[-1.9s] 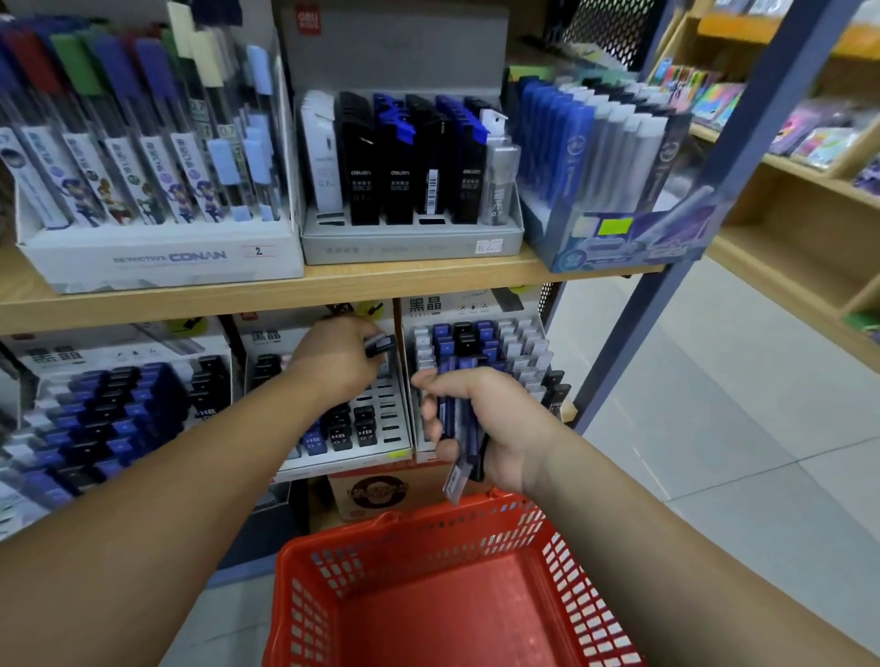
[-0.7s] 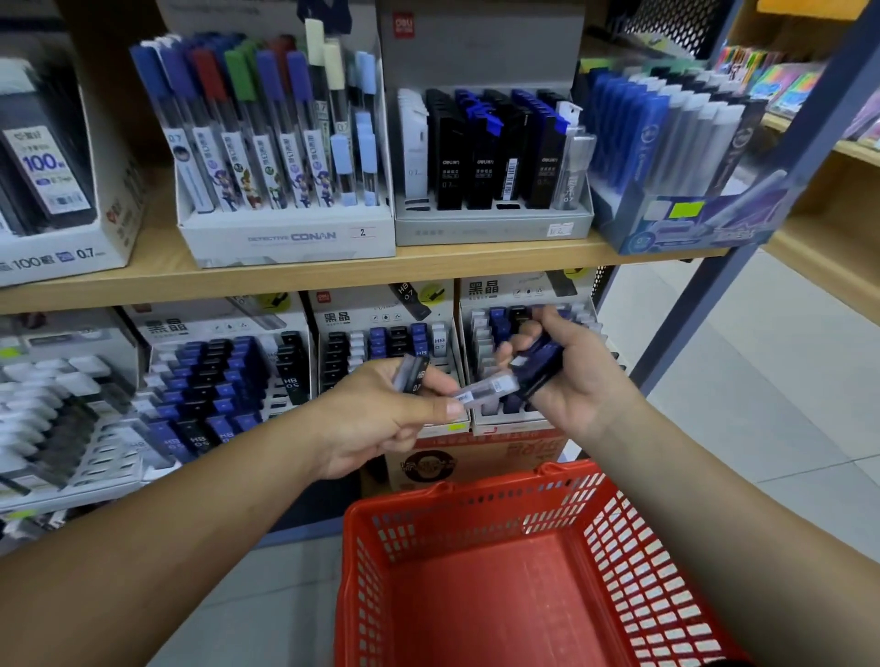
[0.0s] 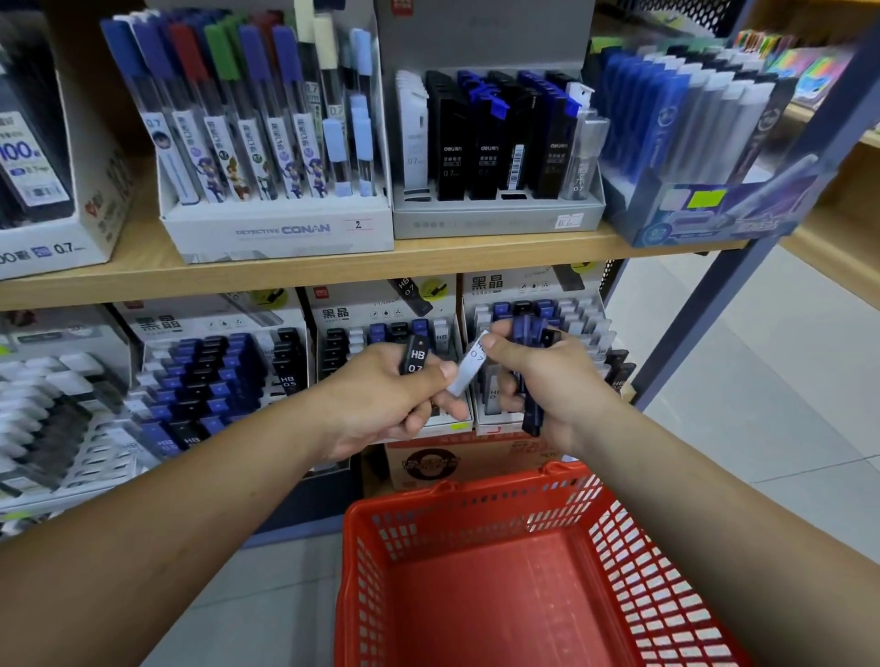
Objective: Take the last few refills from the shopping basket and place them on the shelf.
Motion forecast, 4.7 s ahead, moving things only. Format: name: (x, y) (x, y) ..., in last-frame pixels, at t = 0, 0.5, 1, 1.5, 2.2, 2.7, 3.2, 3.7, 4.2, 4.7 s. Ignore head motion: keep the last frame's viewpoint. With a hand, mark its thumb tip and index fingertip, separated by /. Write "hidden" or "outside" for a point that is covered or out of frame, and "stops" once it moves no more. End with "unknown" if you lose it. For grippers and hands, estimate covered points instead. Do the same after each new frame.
white lead refill case: (469, 366) (443, 332) (446, 341) (442, 347) hidden hidden hidden hidden hidden hidden
white lead refill case: hidden hidden hidden hidden hidden (474, 345) (440, 337) (451, 358) stops
black HB 0.7 refill case: (415, 356) (422, 316) (433, 318) (432, 325) (465, 351) (404, 328) (418, 313) (437, 328) (433, 326) (440, 319)
black HB 0.5 refill case: hidden hidden hidden hidden hidden hidden hidden (567, 426) (556, 436) (557, 443)
blue lead refill case: (524, 344) (531, 370) (554, 379) (555, 389) (531, 377) (538, 338) (526, 354) (548, 358) (523, 362) (501, 366)
blue lead refill case: (545, 344) hidden hidden hidden hidden hidden hidden (561, 383) (540, 403) (522, 366)
left hand: (450, 365)/(449, 383) (439, 321)/(445, 284) (444, 333)/(449, 320) (440, 336)/(439, 337) (518, 375)/(497, 365) (447, 352)/(445, 336) (434, 330)/(424, 327) (451, 338)/(441, 338) (446, 332)/(436, 338) (473, 327)/(453, 346)
right hand: (482, 343)/(491, 338) (492, 350)/(489, 338) (515, 355)/(511, 345) (514, 335)/(516, 344) (515, 318)/(498, 304) (500, 333)/(494, 340) (499, 332)/(495, 370) (527, 330)/(523, 353) (514, 335)/(491, 362) (488, 386)/(484, 393)

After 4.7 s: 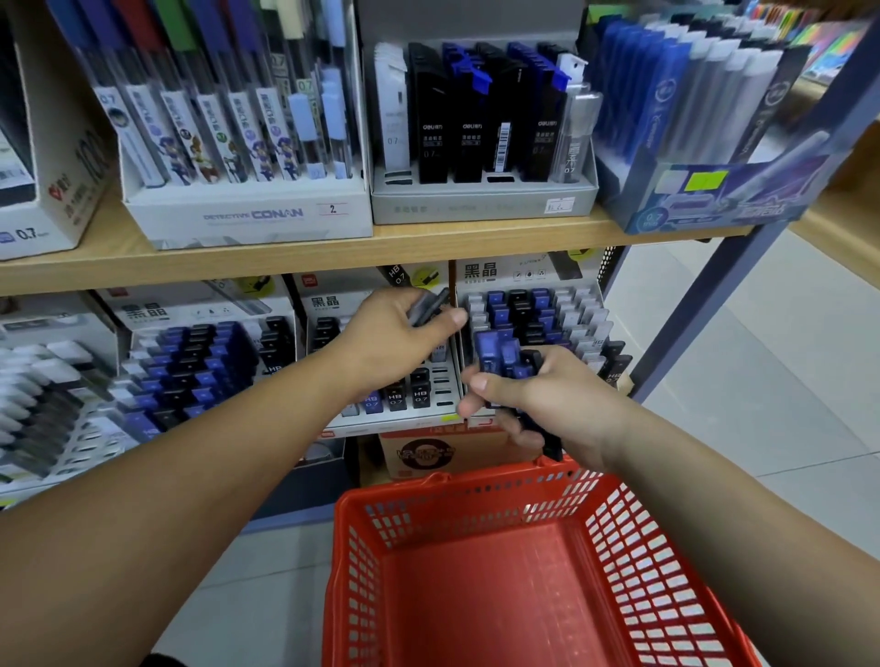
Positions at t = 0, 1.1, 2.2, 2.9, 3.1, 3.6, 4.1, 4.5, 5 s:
black HB 0.7 refill case: (428, 308) (327, 307) (337, 316) (360, 318) (394, 331) (179, 332) (227, 349) (268, 361) (312, 338)
black HB 0.5 refill case: (546, 437) (487, 453) (427, 352) (430, 374) (451, 391) (228, 374) (255, 386) (267, 394) hidden
blue lead refill case: (490, 358) (461, 396) (504, 354) (486, 397) (509, 416) (341, 431) (341, 421) (340, 409) (400, 404)
blue lead refill case: (512, 358) (479, 388) (517, 336) (492, 376) (510, 396) (424, 386) (345, 377) (363, 376) (425, 373)
left hand: (462, 317)/(441, 337) (371, 305)/(350, 352) (380, 338)/(378, 341) (399, 343)/(397, 341) (430, 366)/(425, 355) (214, 346)/(209, 340) (238, 360)/(238, 360) (263, 372)/(258, 373) (355, 355)/(347, 359)
right hand: (476, 378)/(472, 385) (430, 420)/(429, 415) (464, 368)/(465, 366) (456, 418)/(460, 423) (468, 422)/(477, 439) (317, 393)/(314, 425) (317, 387)/(308, 412) (330, 395)/(309, 400) (400, 412)/(369, 394)

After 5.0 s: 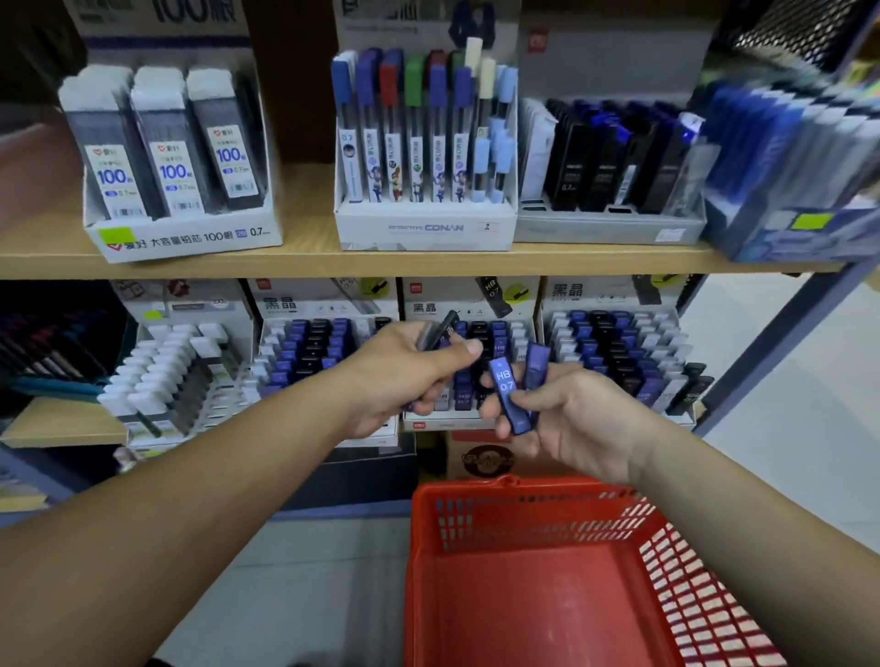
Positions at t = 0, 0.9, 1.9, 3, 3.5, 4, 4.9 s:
black HB 0.7 refill case: (439, 333) (495, 332) (506, 328) (499, 335) (517, 330) (566, 347) (555, 355)
blue lead refill case: (510, 396) (506, 351) (503, 358) (503, 358) hidden hidden hidden
blue lead refill case: (535, 371) (551, 351) (561, 341) hidden hidden (463, 380) (473, 352)
left hand: (475, 351)/(465, 354) (500, 346)/(505, 333) (503, 340)/(500, 342) (503, 351)/(497, 345) (526, 357)/(519, 343) (506, 349)/(509, 362) (472, 358)/(470, 361)
right hand: (510, 403)/(482, 386) (559, 361)/(560, 365) (576, 351)/(577, 331) (563, 355)/(562, 354) (558, 354)/(559, 333) (577, 344)/(575, 349) (572, 352)/(588, 344)

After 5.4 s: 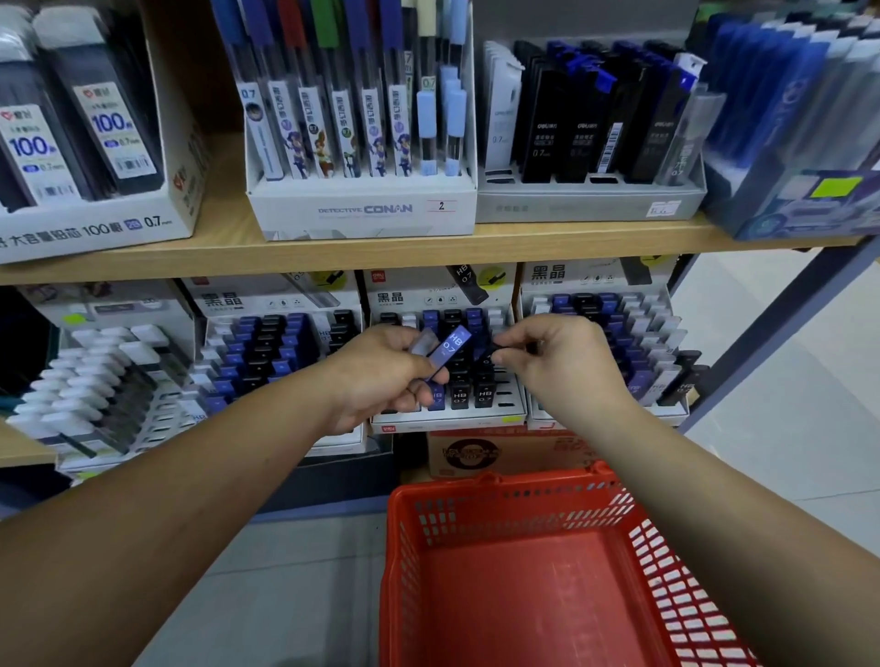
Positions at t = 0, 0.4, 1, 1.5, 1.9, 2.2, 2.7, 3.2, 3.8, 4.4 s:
black HB 0.7 refill case: (495, 349) (489, 362) (514, 380) (508, 392) stops
blue lead refill case: (445, 351) (441, 348) (463, 345) (478, 349) (499, 327) (490, 354) (483, 361) hidden hidden hidden
translucent white refill case: (424, 345) (416, 343) (439, 340) (447, 347) (429, 335) (431, 329) (430, 346) (481, 329) (507, 352) (511, 360)
left hand: (428, 368)/(442, 364) (423, 365)/(435, 361) (443, 361)/(455, 355) (454, 366)/(465, 353) (440, 348)/(448, 336) (432, 346)/(444, 330) (426, 363)/(426, 336) (469, 319)/(452, 312) (505, 337)/(503, 337) (505, 361)/(486, 351)
right hand: (497, 351)/(495, 341) (506, 343)/(491, 335) (532, 357)/(515, 346) (506, 368)/(507, 361) (526, 321)/(525, 313) (504, 347)/(490, 340) (505, 351)/(483, 344) (513, 347)/(514, 350) (571, 353)/(576, 365) (575, 427)/(620, 321)

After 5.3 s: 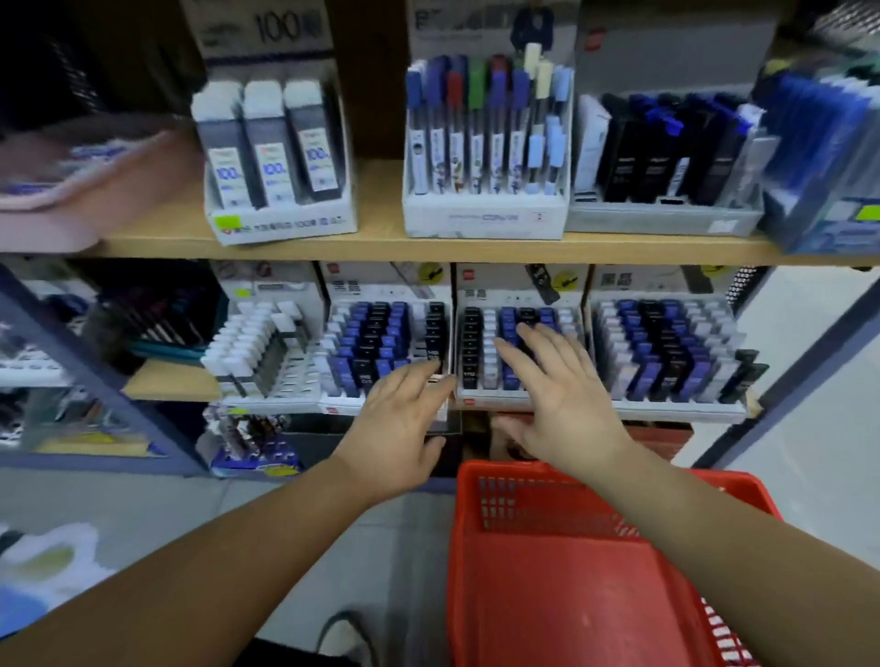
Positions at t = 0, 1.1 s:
left hand: (441, 439)/(450, 375) (323, 408)/(308, 385)
right hand: (493, 423)/(503, 339) (390, 402)/(419, 312)

